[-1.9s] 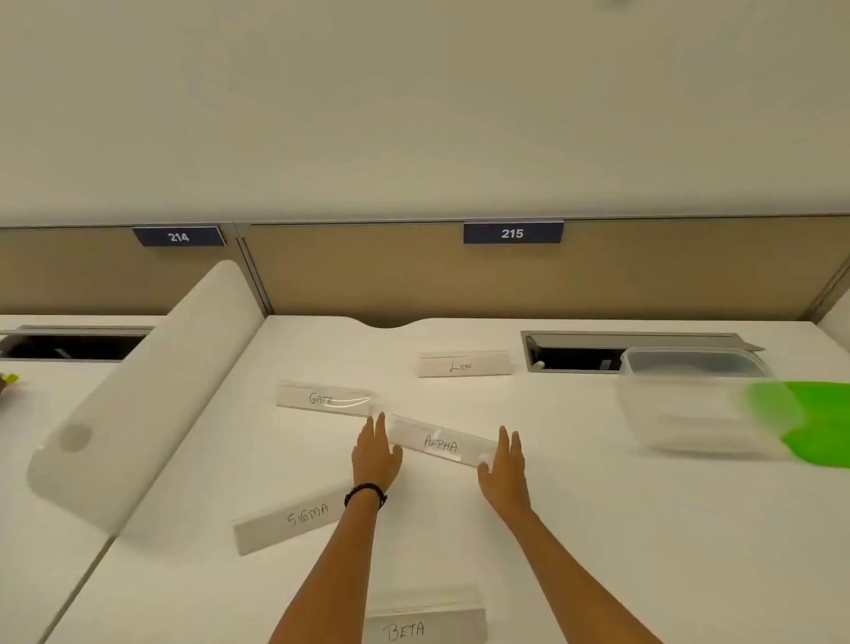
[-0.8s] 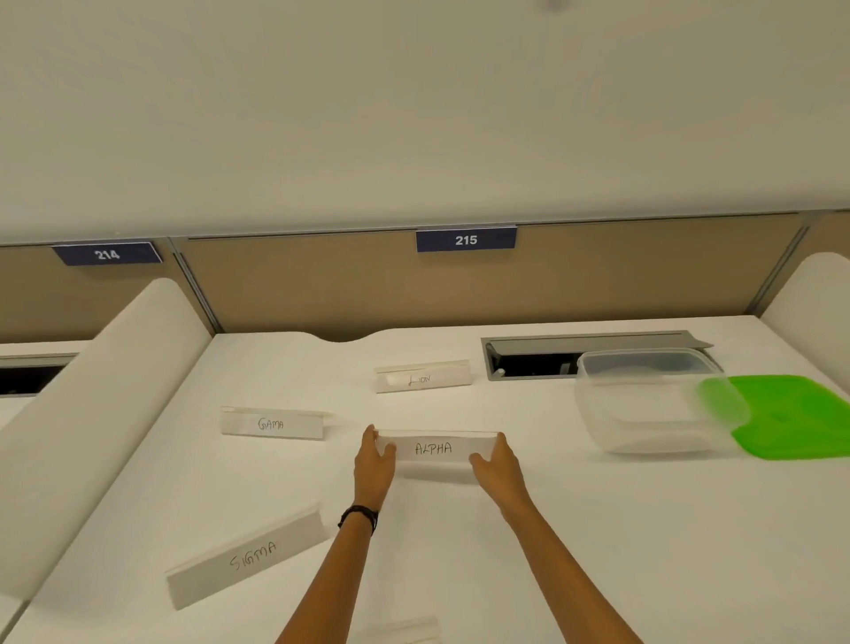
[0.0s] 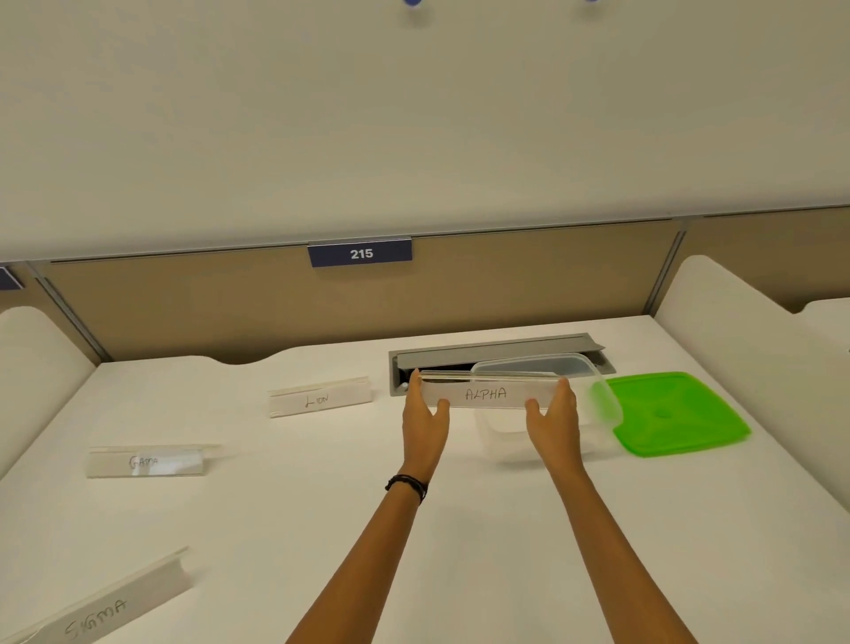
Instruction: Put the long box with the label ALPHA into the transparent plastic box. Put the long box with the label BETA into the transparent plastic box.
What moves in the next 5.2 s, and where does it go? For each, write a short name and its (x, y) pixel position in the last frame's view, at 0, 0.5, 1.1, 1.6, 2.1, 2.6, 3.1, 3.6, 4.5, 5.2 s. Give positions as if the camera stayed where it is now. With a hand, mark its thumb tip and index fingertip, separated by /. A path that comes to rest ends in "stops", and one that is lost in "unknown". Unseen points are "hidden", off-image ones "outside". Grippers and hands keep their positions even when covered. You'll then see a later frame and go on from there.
long box labeled ALPHA: (487, 392) (546, 386) (545, 412) (545, 431) (554, 434) (544, 439) stops
long box labeled BETA: outside outside outside outside outside outside outside outside outside (376, 589)
left hand: (440, 399)/(416, 369) (507, 393)/(489, 362) (521, 405)/(501, 398) (523, 407)/(508, 427) (528, 394)/(524, 412) (465, 420)/(463, 413) (274, 571)/(280, 554) outside outside (324, 615)/(288, 572)
right hand: (530, 399)/(561, 376) (595, 382)/(610, 374) (597, 400)/(600, 406) (588, 402)/(590, 406) (587, 383)/(590, 400) (543, 419)/(538, 403) (425, 541)/(416, 517) outside outside (444, 580)/(449, 545)

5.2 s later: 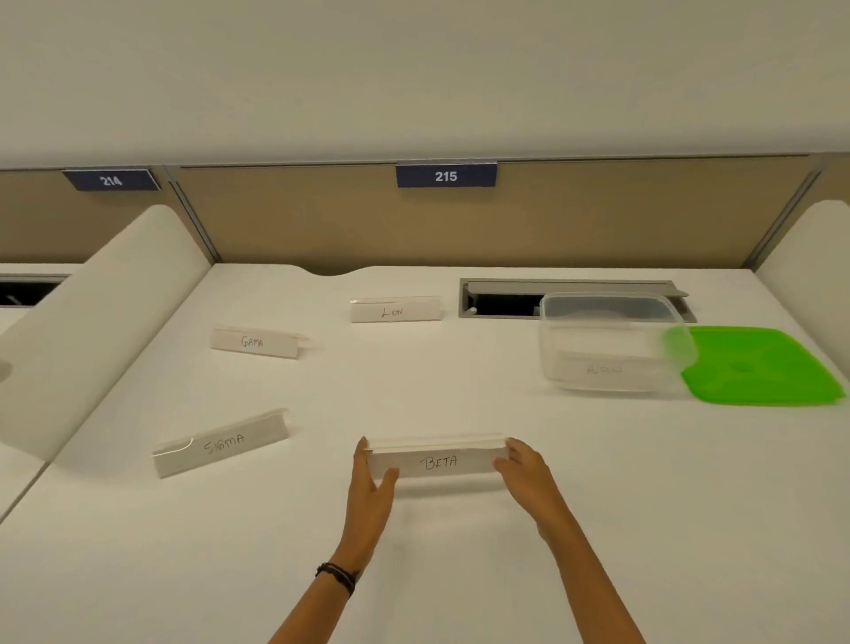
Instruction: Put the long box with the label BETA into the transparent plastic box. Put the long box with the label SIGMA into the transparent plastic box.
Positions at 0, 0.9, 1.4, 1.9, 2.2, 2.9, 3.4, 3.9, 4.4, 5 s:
long box labeled BETA: (438, 458) (618, 337) (614, 347) (609, 363) (608, 368) stops
left hand: (396, 466)/(369, 432) (584, 332)/(565, 303) (584, 327)/(563, 325) (597, 334)/(572, 345) (596, 340)/(573, 346) (596, 335)/(583, 339) (521, 337)/(523, 335) (360, 383)/(363, 373) (237, 435)/(229, 411) (223, 454)/(218, 430)
right hand: (498, 460)/(504, 438) (687, 339)/(687, 334) (687, 337)/(686, 350) (673, 342)/(677, 347) (672, 350)/(669, 353) (662, 340)/(652, 337) (600, 334)/(591, 317) (459, 377)/(453, 360) (343, 416)/(335, 397) (296, 428)/(283, 395)

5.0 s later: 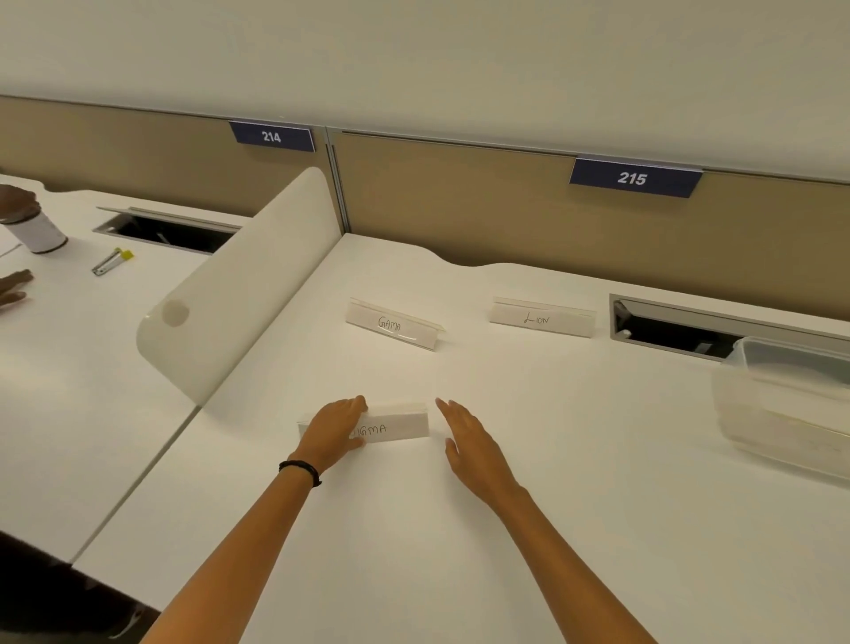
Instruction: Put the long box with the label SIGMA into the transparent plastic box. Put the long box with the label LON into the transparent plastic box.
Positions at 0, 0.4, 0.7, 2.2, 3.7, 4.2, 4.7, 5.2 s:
long box labeled SIGMA: (365, 425) (373, 432) (410, 434) (766, 413) (789, 405) (799, 413) stops
left hand: (365, 439)/(361, 413) (368, 444)/(364, 417) (409, 449)/(407, 417) (613, 472)/(600, 436) (603, 465)/(599, 431) (605, 465)/(597, 432) (546, 438)/(550, 411) (495, 410)/(496, 384)
right hand: (453, 434)/(441, 395) (449, 431)/(440, 392) (457, 439)/(450, 398) (810, 456)/(829, 413) (831, 414)/(798, 389) (764, 366)/(749, 348) (612, 388)/(602, 367) (550, 343)/(555, 310)

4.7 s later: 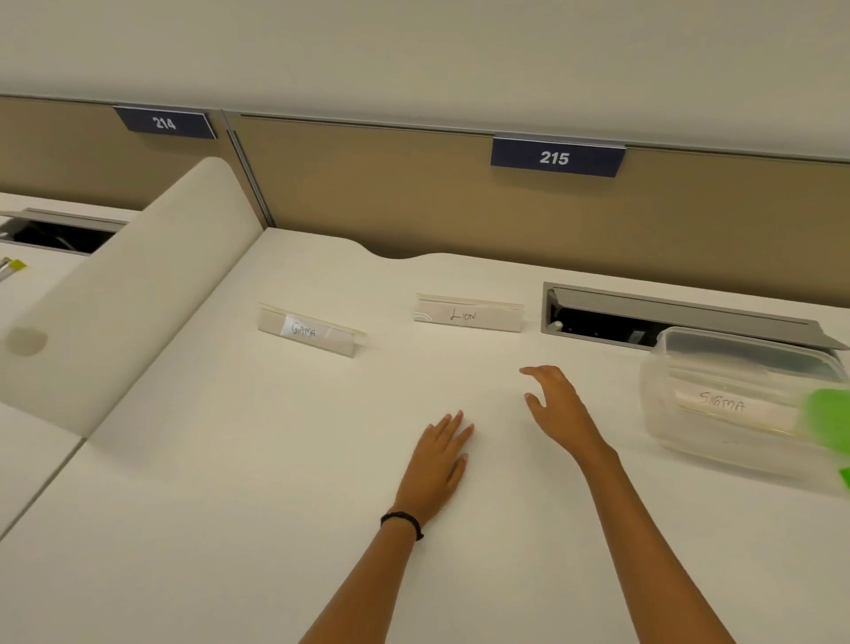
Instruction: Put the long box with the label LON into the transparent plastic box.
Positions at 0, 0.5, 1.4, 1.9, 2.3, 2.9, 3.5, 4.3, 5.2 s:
long box labeled LON: (469, 313) (469, 313) (455, 325) (465, 329) (566, 360) (740, 377) (738, 375) (723, 389) (733, 393)
left hand: (462, 450)/(467, 420) (412, 421)/(415, 392) (415, 428)/(416, 402) (415, 426)/(416, 399) (425, 434)/(424, 403) (536, 464)/(539, 428) (531, 458)/(533, 423) (530, 457)/(532, 423) (489, 454)/(485, 421)
right hand: (528, 393)/(520, 370) (471, 344)/(476, 307) (481, 341)/(482, 324) (483, 356)/(489, 320) (580, 393)/(595, 354) (758, 412)/(797, 369) (765, 411)/(781, 371) (776, 382)/(758, 365) (542, 468)/(524, 433)

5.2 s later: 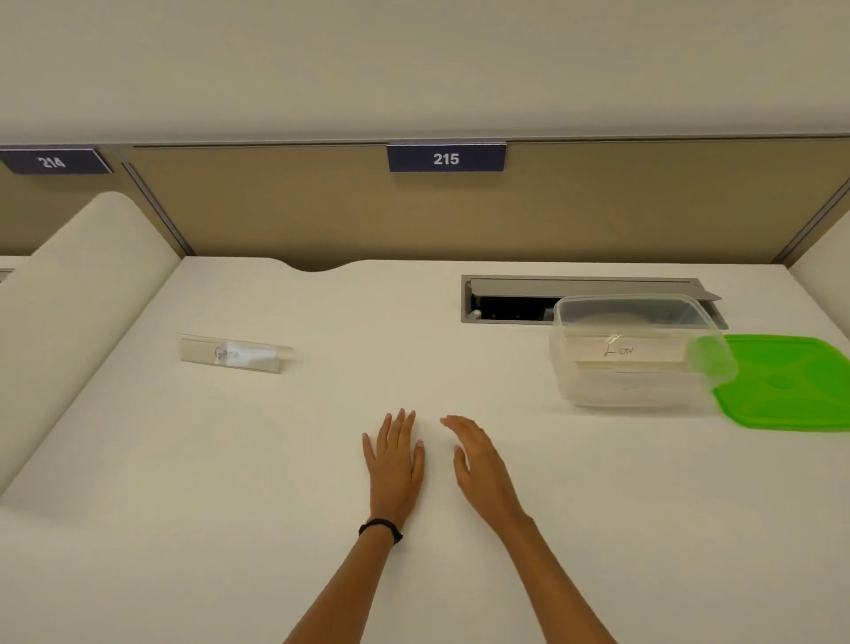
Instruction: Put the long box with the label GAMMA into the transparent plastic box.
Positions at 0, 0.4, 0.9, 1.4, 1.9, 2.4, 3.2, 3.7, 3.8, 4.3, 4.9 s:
long box labeled GAMMA: (231, 353) (231, 353) (231, 353) (230, 363) (267, 392) (303, 427) (352, 435) (438, 405) (470, 391) (632, 321) (631, 339)
left hand: (417, 444)/(410, 413) (318, 438)/(321, 407) (252, 372)/(250, 328) (258, 378)/(253, 353) (297, 404)/(292, 380) (303, 434)/(315, 403) (332, 450)/(333, 423) (373, 430)/(364, 385) (405, 439)/(397, 397) (429, 452)/(421, 419) (427, 452)/(420, 419)
right hand: (461, 447)/(441, 418) (411, 466)/(392, 444) (417, 480)/(400, 456) (417, 481)/(401, 455) (399, 458)/(389, 436) (352, 439)/(350, 405) (380, 459)/(381, 416) (476, 430)/(484, 387) (506, 421)/(518, 381) (651, 363)/(678, 326) (657, 372)/(661, 334)

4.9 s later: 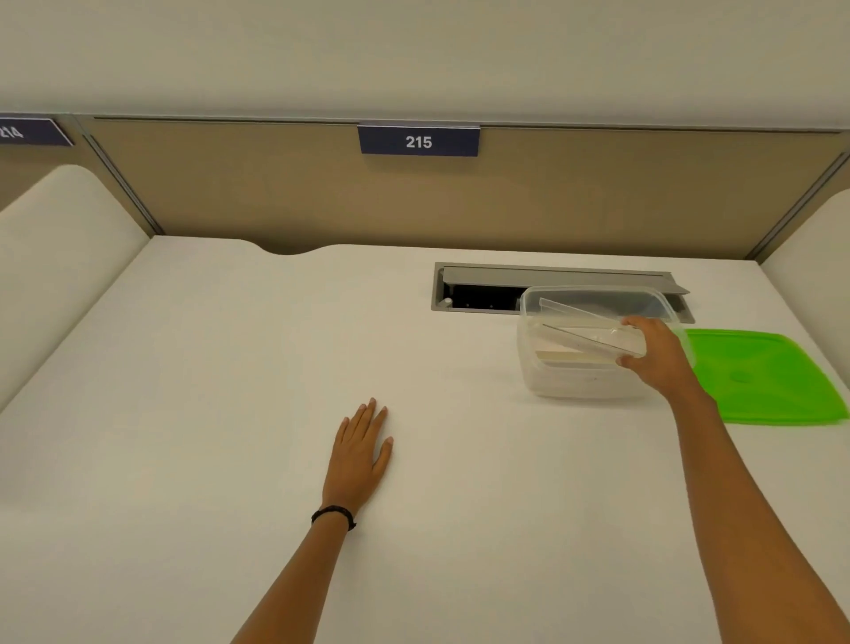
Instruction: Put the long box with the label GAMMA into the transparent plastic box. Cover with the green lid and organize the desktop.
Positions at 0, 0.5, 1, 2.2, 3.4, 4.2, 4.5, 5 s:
long box labeled GAMMA: (592, 331) (593, 347) (592, 350) (592, 357) (592, 357) (592, 357) hidden hidden
green plastic lid: (753, 376) (753, 376) (753, 376) (753, 376) (749, 431) (737, 313) (631, 278) (552, 325)
left hand: (386, 438)/(382, 406) (386, 438)/(383, 406) (387, 438)/(383, 405) (389, 438)/(384, 407) (388, 451)/(381, 418) (434, 456)/(438, 427) (484, 436)/(481, 402) (497, 421)/(479, 389)
right hand: (616, 363)/(622, 326) (632, 372)/(627, 334) (636, 373)/(617, 351) (695, 400)/(685, 366) (716, 486)/(717, 483) (812, 443)/(810, 432) (776, 409)/(778, 406) (690, 413)/(680, 405)

